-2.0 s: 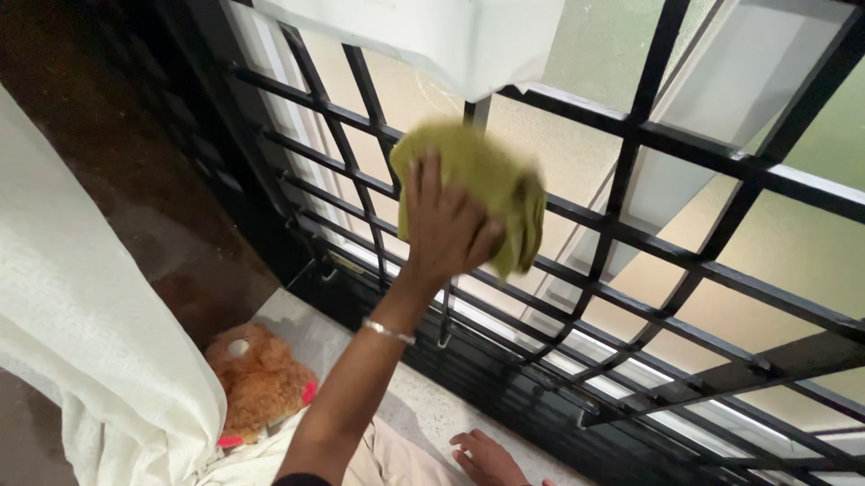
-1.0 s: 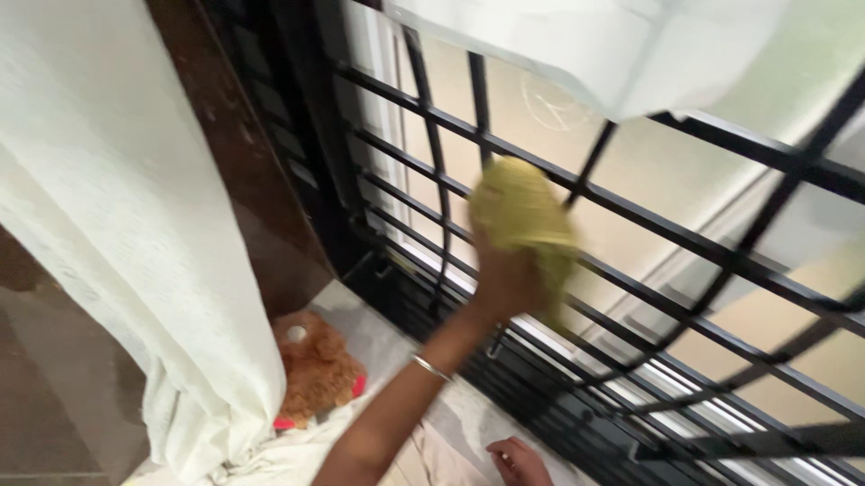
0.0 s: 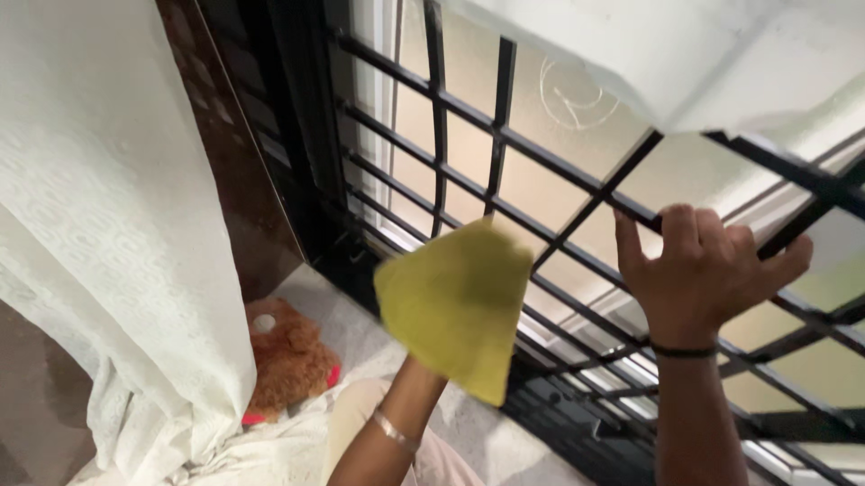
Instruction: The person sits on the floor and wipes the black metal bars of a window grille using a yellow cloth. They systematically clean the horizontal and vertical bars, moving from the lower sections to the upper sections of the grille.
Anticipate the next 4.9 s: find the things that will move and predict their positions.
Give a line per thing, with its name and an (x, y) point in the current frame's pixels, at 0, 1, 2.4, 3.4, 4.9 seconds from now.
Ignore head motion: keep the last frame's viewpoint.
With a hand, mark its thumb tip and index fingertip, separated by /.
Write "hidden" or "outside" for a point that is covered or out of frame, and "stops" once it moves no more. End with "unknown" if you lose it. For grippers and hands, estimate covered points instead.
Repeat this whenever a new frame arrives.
yellow cloth with white stripes: (457, 305) (542, 190) (526, 237) (387, 214) (467, 303)
left hand: (484, 280)/(473, 244) (565, 241)/(551, 176) (552, 242)/(508, 200) (410, 186)/(389, 177) (495, 311)/(475, 280)
right hand: (641, 229)/(680, 250) (623, 229)/(660, 238) (641, 226)/(669, 240) (646, 225)/(669, 245) (653, 228)/(663, 245)

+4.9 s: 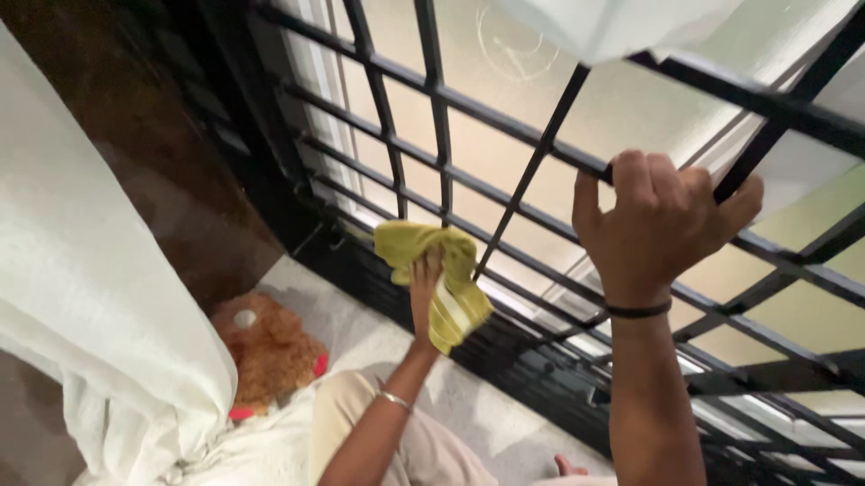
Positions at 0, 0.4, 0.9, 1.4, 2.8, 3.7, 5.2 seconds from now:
yellow cloth with white stripes: (438, 275) (423, 264) (414, 260) (428, 284) (421, 291) (445, 312) (576, 425)
left hand: (467, 280)/(444, 251) (424, 253)/(409, 246) (446, 271)/(427, 258) (454, 288)/(442, 272) (419, 302)/(412, 295) (462, 326)/(454, 299) (502, 407)/(511, 375)
right hand: (609, 177)/(622, 195) (615, 183)/(641, 199) (626, 184)/(647, 193) (633, 190)/(651, 199) (651, 184)/(666, 193) (660, 185)/(668, 180) (548, 434)/(557, 407)

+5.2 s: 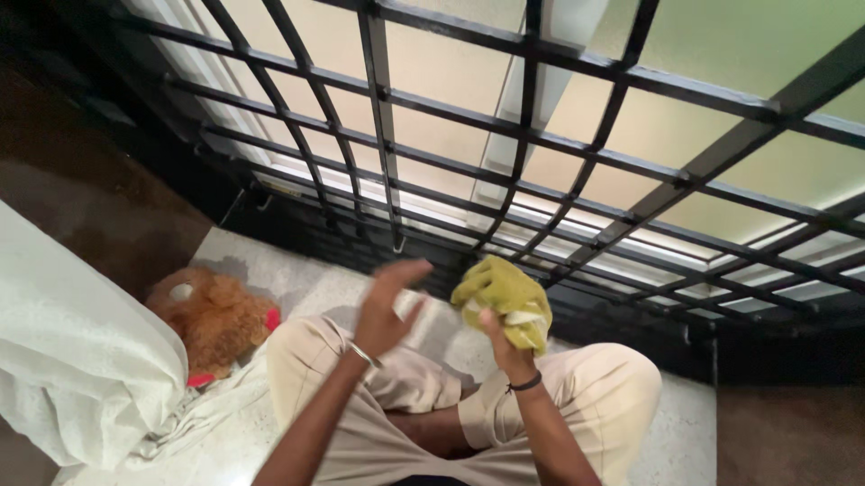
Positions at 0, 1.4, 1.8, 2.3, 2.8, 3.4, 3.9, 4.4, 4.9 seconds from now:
yellow cloth with white stripes: (503, 300) (475, 276) (459, 269) (453, 268) (440, 256) (509, 283) (528, 241) stops
left hand: (426, 295)/(426, 265) (408, 166)/(366, 140) stops
right hand: (480, 313)/(486, 291) (438, 261)/(439, 239) (437, 260)/(433, 237) (435, 248)/(435, 226) (407, 249)/(411, 221) (491, 284)/(496, 249) (498, 242)/(511, 207) (507, 224)/(518, 188) (506, 223)/(519, 191)

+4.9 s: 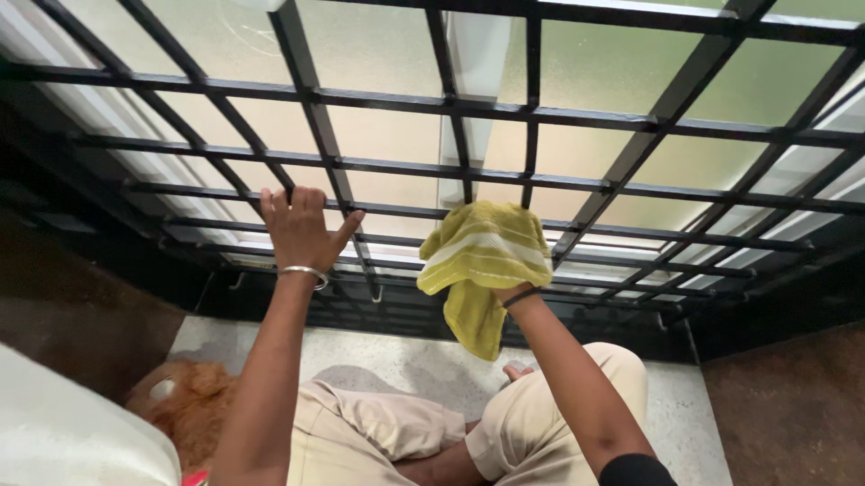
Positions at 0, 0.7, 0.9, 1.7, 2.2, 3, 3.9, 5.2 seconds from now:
yellow cloth with white stripes: (484, 265) (517, 282) hidden hidden hidden hidden hidden hidden
left hand: (364, 215)/(320, 203) (356, 220)/(312, 202) (356, 218)/(312, 201) (359, 233)/(320, 215) (358, 217)/(320, 194) (513, 177)/(503, 145) (551, 129)/(530, 132) (564, 117)/(535, 116)
right hand: (466, 252)/(472, 220) (506, 282)/(518, 251) unknown

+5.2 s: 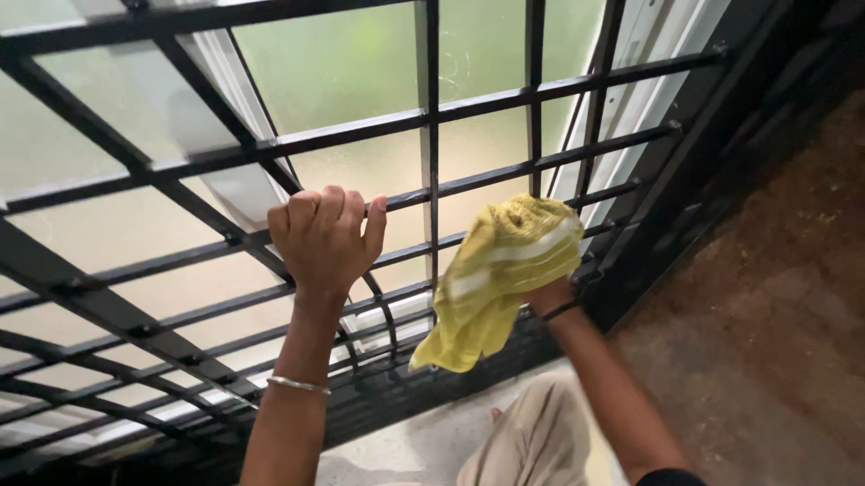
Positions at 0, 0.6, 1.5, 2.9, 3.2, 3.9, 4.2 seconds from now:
yellow cloth with white stripes: hidden (439, 294) (510, 310) (468, 339) (511, 330) (461, 358) (479, 365)
left hand: (382, 195)/(357, 203) (383, 194)/(358, 207) (373, 195)/(353, 216) (388, 231)/(360, 191) (393, 235)/(358, 192) (475, 436)/(474, 428) (471, 388)/(469, 378)

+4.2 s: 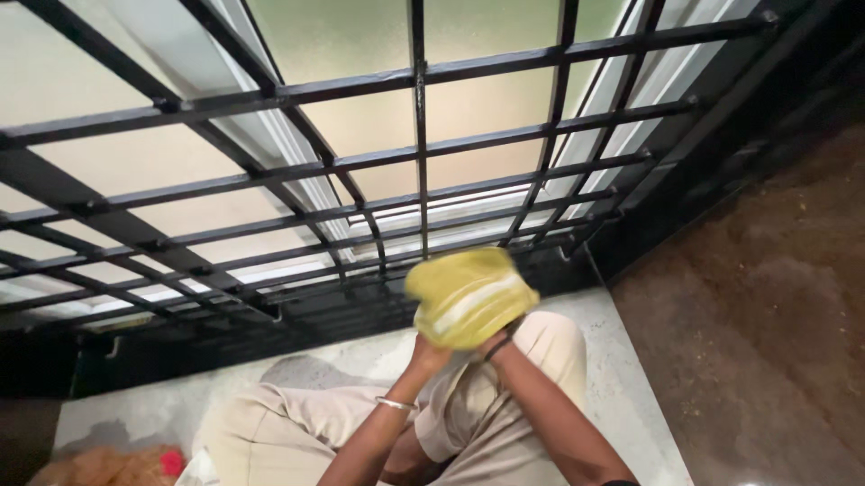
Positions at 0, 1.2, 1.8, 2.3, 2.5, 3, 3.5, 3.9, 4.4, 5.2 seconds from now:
yellow cloth with white stripes: (470, 297) (375, 349) (412, 313) (390, 306) (397, 339) (392, 316) (382, 347) (399, 375) (367, 367) (250, 245)
left hand: (457, 317)/(457, 307) (345, 327)/(369, 327) (291, 331)/(289, 316) (378, 308)/(365, 295) (381, 331)/(365, 292) (323, 332)/(334, 311) (353, 378)/(304, 312) (361, 377)/(357, 355) (270, 376)/(336, 331) (334, 256)/(283, 222)
right hand: (448, 300)/(449, 280) (465, 285)/(451, 281) (522, 283)/(531, 253) (388, 329)/(391, 299) (404, 327)/(389, 300) (469, 280)/(473, 244) (424, 361)/(413, 302) (430, 361)/(415, 337) (409, 329)/(422, 268) (408, 374)/(400, 358)

